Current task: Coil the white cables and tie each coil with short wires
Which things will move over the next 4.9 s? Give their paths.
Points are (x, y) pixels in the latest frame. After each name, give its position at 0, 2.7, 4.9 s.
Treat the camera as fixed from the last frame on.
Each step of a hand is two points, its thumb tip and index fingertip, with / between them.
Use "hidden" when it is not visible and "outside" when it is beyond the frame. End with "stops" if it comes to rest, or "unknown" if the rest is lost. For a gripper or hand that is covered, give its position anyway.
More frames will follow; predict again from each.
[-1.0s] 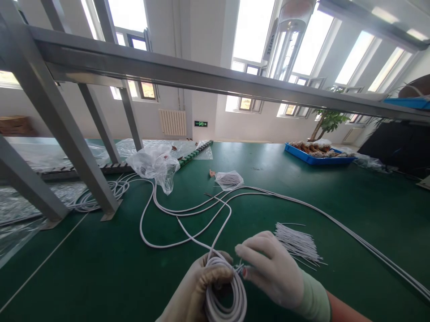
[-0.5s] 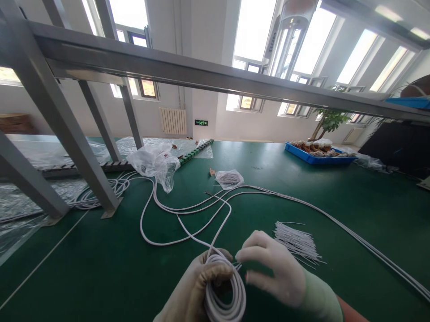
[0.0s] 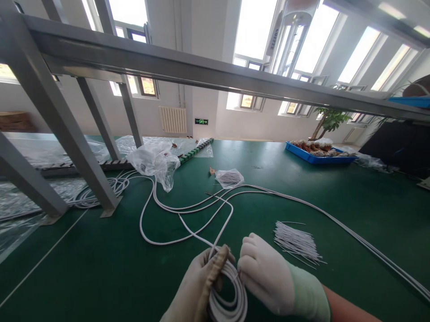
coiled white cable: (227, 291) (218, 282) (220, 260)
short white tie wire: (238, 273) (229, 260) hidden
left hand: (229, 259)/(221, 257) (220, 254)/(220, 250) (216, 237)/(217, 235)
right hand: (240, 274)/(244, 283) (232, 264)/(225, 254) (224, 251)/(218, 258)

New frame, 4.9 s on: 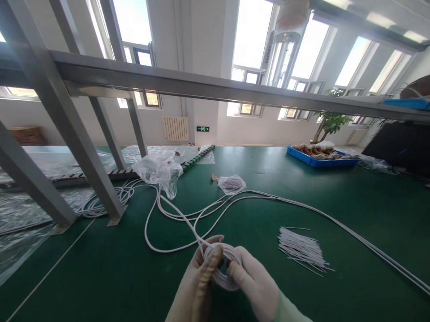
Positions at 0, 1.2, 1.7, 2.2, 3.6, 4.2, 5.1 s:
coiled white cable: (223, 267) hidden hidden (223, 284) (225, 284) (233, 294) (231, 290)
short white tie wire: hidden hidden (288, 259) (277, 259) hidden hidden (241, 260)
right hand: (227, 258)/(221, 265) (293, 259)/(289, 262) (305, 267)/(298, 264) (295, 276)/(285, 270) (224, 276)/(222, 243) (230, 251)/(224, 249) (239, 263)/(236, 258)

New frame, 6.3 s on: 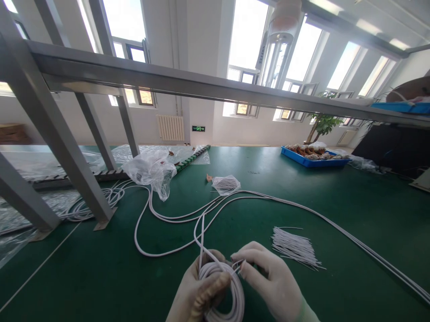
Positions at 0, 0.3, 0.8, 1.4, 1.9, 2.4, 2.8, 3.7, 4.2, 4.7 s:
coiled white cable: (224, 293) (222, 292) (226, 296) (226, 297) (227, 297) (224, 296) (225, 299) (222, 294) (226, 302) (222, 297)
short white tie wire: (236, 265) (236, 269) (236, 276) (237, 274) (240, 277) (236, 271) (237, 275) (234, 271) (237, 291) (236, 277)
left hand: (229, 269)/(225, 260) (230, 267)/(221, 260) (232, 270)/(227, 264) (230, 269)/(229, 263) (228, 274)/(232, 270) (226, 264)/(228, 266) (224, 266)/(226, 275) (224, 251)/(221, 260) (227, 254)/(229, 262) (230, 255)/(225, 264)
right hand: (238, 263)/(231, 267) (236, 274)/(220, 265) (239, 274)/(230, 274) (241, 285)/(225, 266) (243, 270)/(242, 274) (277, 291)/(257, 284) (241, 273)/(237, 268) (244, 246)/(242, 254) (241, 301)/(238, 292) (237, 262)/(235, 265)

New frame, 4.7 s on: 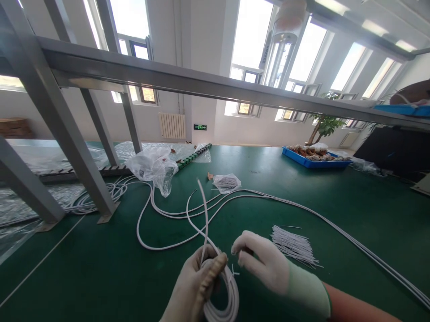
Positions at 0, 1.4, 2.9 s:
short white tie wire: (234, 272) (229, 268) (229, 264)
right hand: (237, 258)/(234, 260) (230, 259)/(231, 272) (234, 255)/(230, 261)

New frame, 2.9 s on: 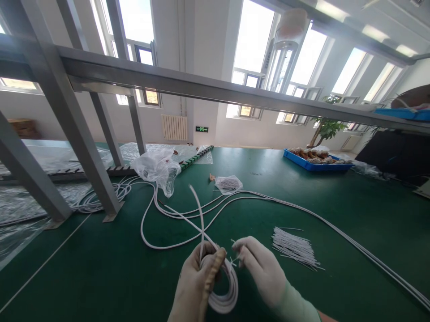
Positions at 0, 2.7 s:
right hand: (236, 253)/(232, 260) outside

